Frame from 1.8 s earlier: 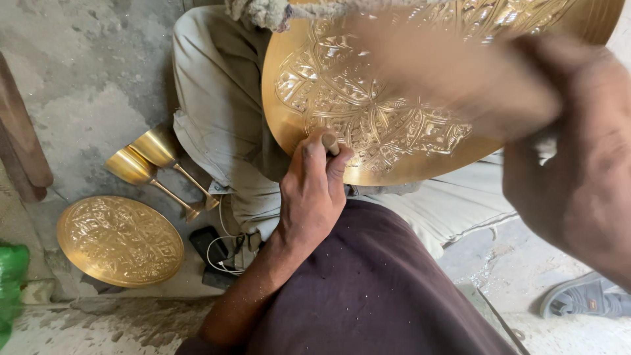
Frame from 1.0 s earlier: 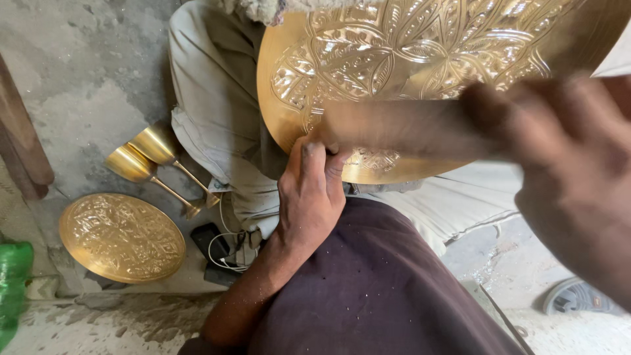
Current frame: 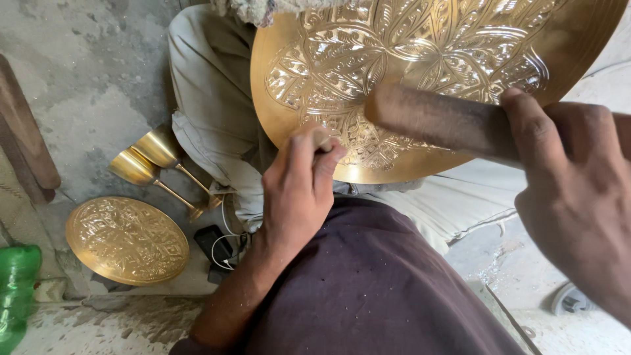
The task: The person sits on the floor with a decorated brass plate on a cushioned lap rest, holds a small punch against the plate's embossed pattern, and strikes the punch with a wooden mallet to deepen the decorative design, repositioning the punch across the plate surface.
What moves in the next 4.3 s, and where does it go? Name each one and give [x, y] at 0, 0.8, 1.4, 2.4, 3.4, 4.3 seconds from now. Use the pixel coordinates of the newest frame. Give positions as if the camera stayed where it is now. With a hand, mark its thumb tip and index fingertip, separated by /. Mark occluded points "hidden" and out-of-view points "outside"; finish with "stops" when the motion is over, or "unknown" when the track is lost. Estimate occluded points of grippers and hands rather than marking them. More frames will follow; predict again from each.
wooden mallet stick: [498, 130] [585, 70] [481, 86] [458, 133] [575, 94] [462, 108]
small engraving punch: [325, 148] [323, 134] [323, 136] [320, 145] [319, 134] [319, 137]
left hand: [337, 146]/[322, 130] [339, 145]/[318, 121] [339, 146]/[318, 119] [336, 147]/[318, 129] [333, 141]/[312, 113] [333, 140]/[310, 111]
right hand: [539, 142]/[515, 91] [533, 114]/[505, 94] [527, 101]/[518, 56] [518, 133]/[492, 89] [525, 119]/[509, 83] [538, 122]/[509, 79]

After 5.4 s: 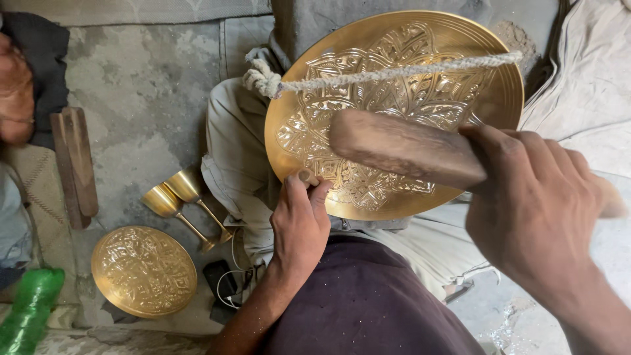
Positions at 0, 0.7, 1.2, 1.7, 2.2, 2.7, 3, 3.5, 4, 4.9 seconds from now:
wooden mallet stick: [458, 161] [428, 146] [445, 218] [453, 197] [443, 165] [491, 155] [472, 157] [470, 150] [449, 174] [398, 159]
small engraving punch: [310, 178] [325, 176] [362, 189] [336, 175] [336, 177] [338, 175] [340, 176] [337, 175] [337, 180] hidden
left hand: [329, 184]/[310, 176] [338, 183]/[325, 181] [357, 194]/[371, 177] [347, 186]/[339, 172] [346, 186]/[335, 179] [349, 184]/[340, 172] [349, 186]/[338, 176] [350, 183]/[338, 175] [350, 186]/[339, 176] [332, 196]/[314, 199]
right hand: [494, 173]/[479, 130] [467, 158]/[465, 110] [470, 235]/[464, 198] [481, 200]/[475, 172] [481, 170]/[470, 138] [477, 163]/[484, 127] [495, 185]/[468, 152] [483, 177]/[483, 136] [487, 183]/[470, 149] [434, 169]/[429, 118]

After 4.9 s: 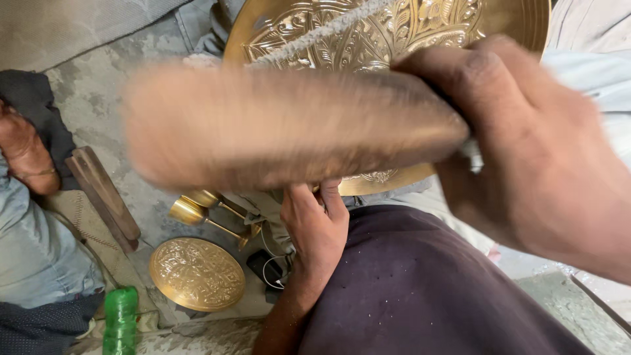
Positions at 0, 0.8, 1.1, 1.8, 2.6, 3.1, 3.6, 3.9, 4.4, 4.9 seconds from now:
wooden mallet stick: [385, 123] [330, 135] [365, 116] [525, 121] [519, 91] [445, 101] [465, 91] [449, 94] [463, 88] [466, 105]
small engraving punch: hidden hidden hidden [365, 145] [328, 154] [339, 156] [336, 154] [338, 155] [335, 155] [343, 156]
left hand: [336, 173]/[318, 180] [332, 180]/[319, 176] [336, 172]/[323, 173] [366, 160]/[362, 138] [347, 157]/[329, 154] [355, 158]/[338, 159] [354, 157]/[337, 148] [356, 157]/[339, 150] [353, 158]/[336, 150] [359, 158]/[343, 156]
right hand: [435, 122]/[410, 60] [369, 104]/[313, 44] [448, 116]/[394, 62] [523, 145]/[528, 98] [522, 115]/[515, 84] [517, 88]/[471, 53] [508, 82]/[472, 34] [516, 80]/[454, 48] [527, 91]/[484, 43] [515, 88]/[475, 59]

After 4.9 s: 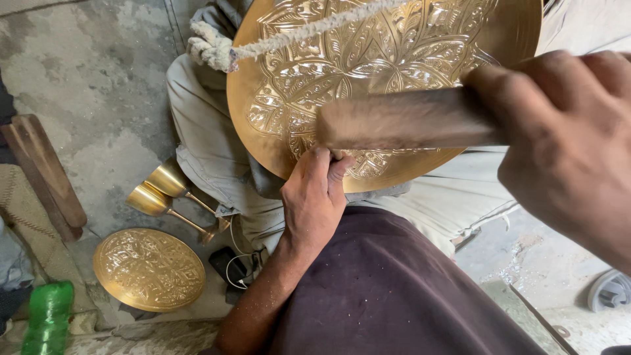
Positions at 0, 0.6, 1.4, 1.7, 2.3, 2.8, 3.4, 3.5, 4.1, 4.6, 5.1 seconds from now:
wooden mallet stick: [463, 116] [522, 153] [482, 178] [493, 161] [489, 177] [462, 181] [490, 172] [472, 176] [536, 179] [476, 184] [505, 176]
small engraving punch: [335, 154] [296, 151] [355, 147] [352, 147] [353, 151] [355, 156] [355, 154] [353, 155] [357, 156] [366, 160] [363, 161]
left hand: [351, 157]/[335, 154] [328, 152]/[316, 147] [363, 171]/[363, 133] [359, 170]/[360, 139] [357, 170]/[361, 143] [354, 171]/[362, 147] [356, 169]/[360, 149] [357, 170]/[359, 152] [356, 168]/[363, 147] [351, 172]/[368, 151] [354, 173]/[365, 154]
right hand: [508, 106]/[477, 75] [536, 158]/[562, 113] [456, 198]/[492, 182] [466, 191]/[497, 166] [480, 190]/[506, 176] [473, 196]/[490, 185] [470, 194]/[505, 170] [480, 189]/[499, 167] [479, 195]/[499, 182] [467, 205]/[490, 180] [470, 188]/[501, 172]

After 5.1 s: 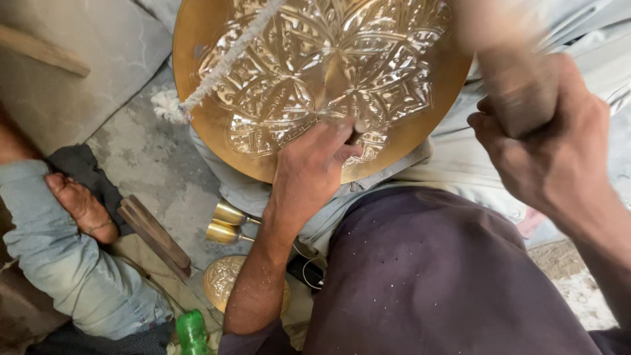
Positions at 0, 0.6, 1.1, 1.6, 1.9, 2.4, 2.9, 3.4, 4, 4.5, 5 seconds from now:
wooden mallet stick: [515, 84] [479, 87] [551, 51] [459, 101] [472, 120] [519, 65] outside outside outside outside outside
small engraving punch: [355, 132] [349, 130] [338, 130] [340, 133] [327, 132] [171, 135] [165, 166] [419, 85] [423, 89] [416, 97] [417, 103]
large engraved brass plate: [323, 69] [323, 69] [323, 69] [323, 69] [323, 69] [323, 69] [328, 60] [310, 70] stops
left hand: [353, 147]/[353, 125] [360, 145]/[350, 123] [347, 143]/[340, 117] [349, 145]/[339, 123] [336, 142]/[325, 120] [205, 130]/[184, 127] [189, 156]/[170, 151] [433, 103]/[428, 58] [424, 100]/[428, 75] [419, 117]/[419, 87] [419, 119]/[423, 91]
right hand: [478, 115]/[509, 82] [506, 105]/[501, 71] [487, 90]/[496, 56] [499, 104]/[477, 68] [501, 117]/[484, 94] [475, 118]/[487, 94] [490, 14]/outside [562, 126]/[625, 75] [604, 59]/[603, 31] [590, 84]/[599, 41] [596, 103]/[615, 72]

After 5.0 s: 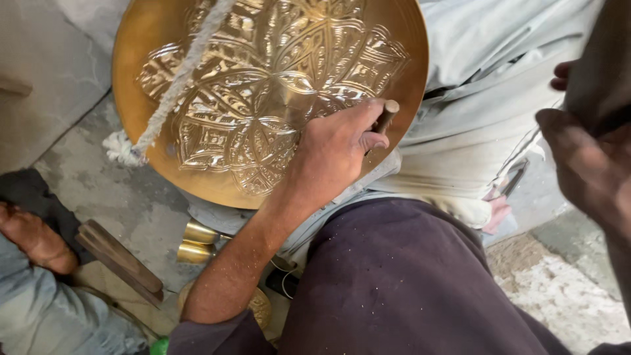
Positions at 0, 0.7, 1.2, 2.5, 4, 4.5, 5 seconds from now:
wooden mallet stick: [603, 74] [526, 118] [497, 122] [534, 144] [513, 212] [484, 212] [437, 183]
small engraving punch: [384, 118] [388, 120] [380, 129] [384, 151] [380, 180] [375, 188] [154, 223]
left hand: [386, 134]/[388, 107] [381, 132]/[387, 112] [370, 136]/[382, 118] [371, 156]/[383, 151] [360, 174]/[394, 165] [359, 181]/[387, 177] [173, 213]/[154, 212]
right hand: [545, 114]/[560, 86] [554, 134]/[548, 118] [538, 146]/[532, 92] [495, 177]/[510, 142] [465, 216]/[503, 197] [463, 212]/[471, 200] [444, 171]/[458, 148]

